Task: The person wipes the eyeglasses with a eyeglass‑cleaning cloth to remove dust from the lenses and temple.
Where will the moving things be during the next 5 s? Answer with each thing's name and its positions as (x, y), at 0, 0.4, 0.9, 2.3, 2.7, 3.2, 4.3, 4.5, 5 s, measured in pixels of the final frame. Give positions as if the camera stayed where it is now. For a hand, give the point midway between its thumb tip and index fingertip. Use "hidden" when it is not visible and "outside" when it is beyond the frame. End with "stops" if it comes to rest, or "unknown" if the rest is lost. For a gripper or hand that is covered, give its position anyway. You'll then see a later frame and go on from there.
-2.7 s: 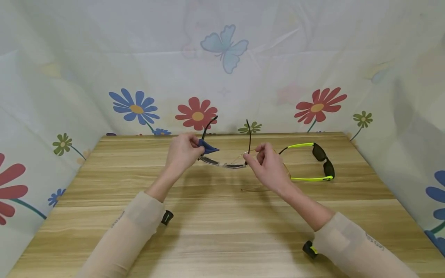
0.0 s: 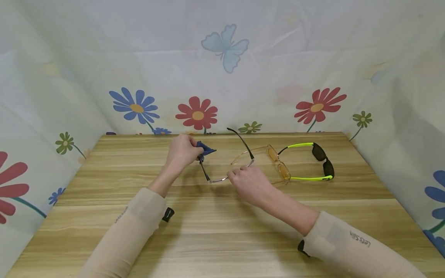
clear-framed sunglasses with black temples: (231, 175) (235, 175) (243, 168) (239, 173) (241, 175) (244, 177) (245, 185) (241, 190) (236, 194)
blue cleaning cloth: (205, 151) (197, 146) (209, 157) (214, 187) (212, 186) (206, 184) (208, 161) (215, 166) (225, 172)
left hand: (204, 151) (199, 144) (210, 155) (221, 182) (217, 182) (212, 180) (209, 160) (216, 163) (227, 169)
right hand: (239, 177) (245, 178) (250, 170) (243, 172) (245, 174) (248, 175) (248, 187) (245, 190) (241, 195)

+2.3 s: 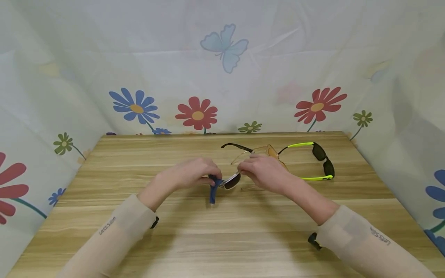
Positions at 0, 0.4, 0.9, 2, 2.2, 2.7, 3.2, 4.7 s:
clear-framed sunglasses with black temples: (239, 173) (241, 175) (244, 177) (245, 185) (241, 190) (236, 194) (233, 195) (239, 189)
blue cleaning cloth: (214, 187) (211, 186) (206, 184) (208, 161) (215, 166) (225, 172) (225, 176) (208, 173)
left hand: (221, 182) (217, 182) (212, 180) (209, 160) (216, 163) (227, 169) (229, 170) (212, 169)
right hand: (243, 172) (245, 174) (248, 175) (248, 187) (245, 190) (240, 195) (238, 196) (243, 190)

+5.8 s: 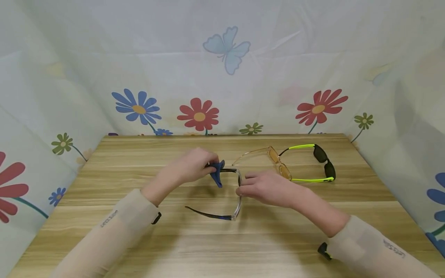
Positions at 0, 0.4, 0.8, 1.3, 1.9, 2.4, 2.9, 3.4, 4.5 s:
clear-framed sunglasses with black temples: (240, 193) (233, 196) (232, 197) (237, 194) (246, 185) (244, 180) (239, 176) (232, 170) (224, 165)
blue cleaning cloth: (217, 172) (225, 178) (222, 179) (215, 178) (196, 174) (188, 162) (185, 164) (183, 170) (183, 201)
left hand: (220, 169) (228, 173) (226, 174) (218, 173) (200, 170) (192, 159) (188, 161) (187, 166) (184, 193)
right hand: (244, 195) (237, 197) (237, 197) (240, 194) (249, 188) (249, 182) (243, 177) (237, 172) (241, 163)

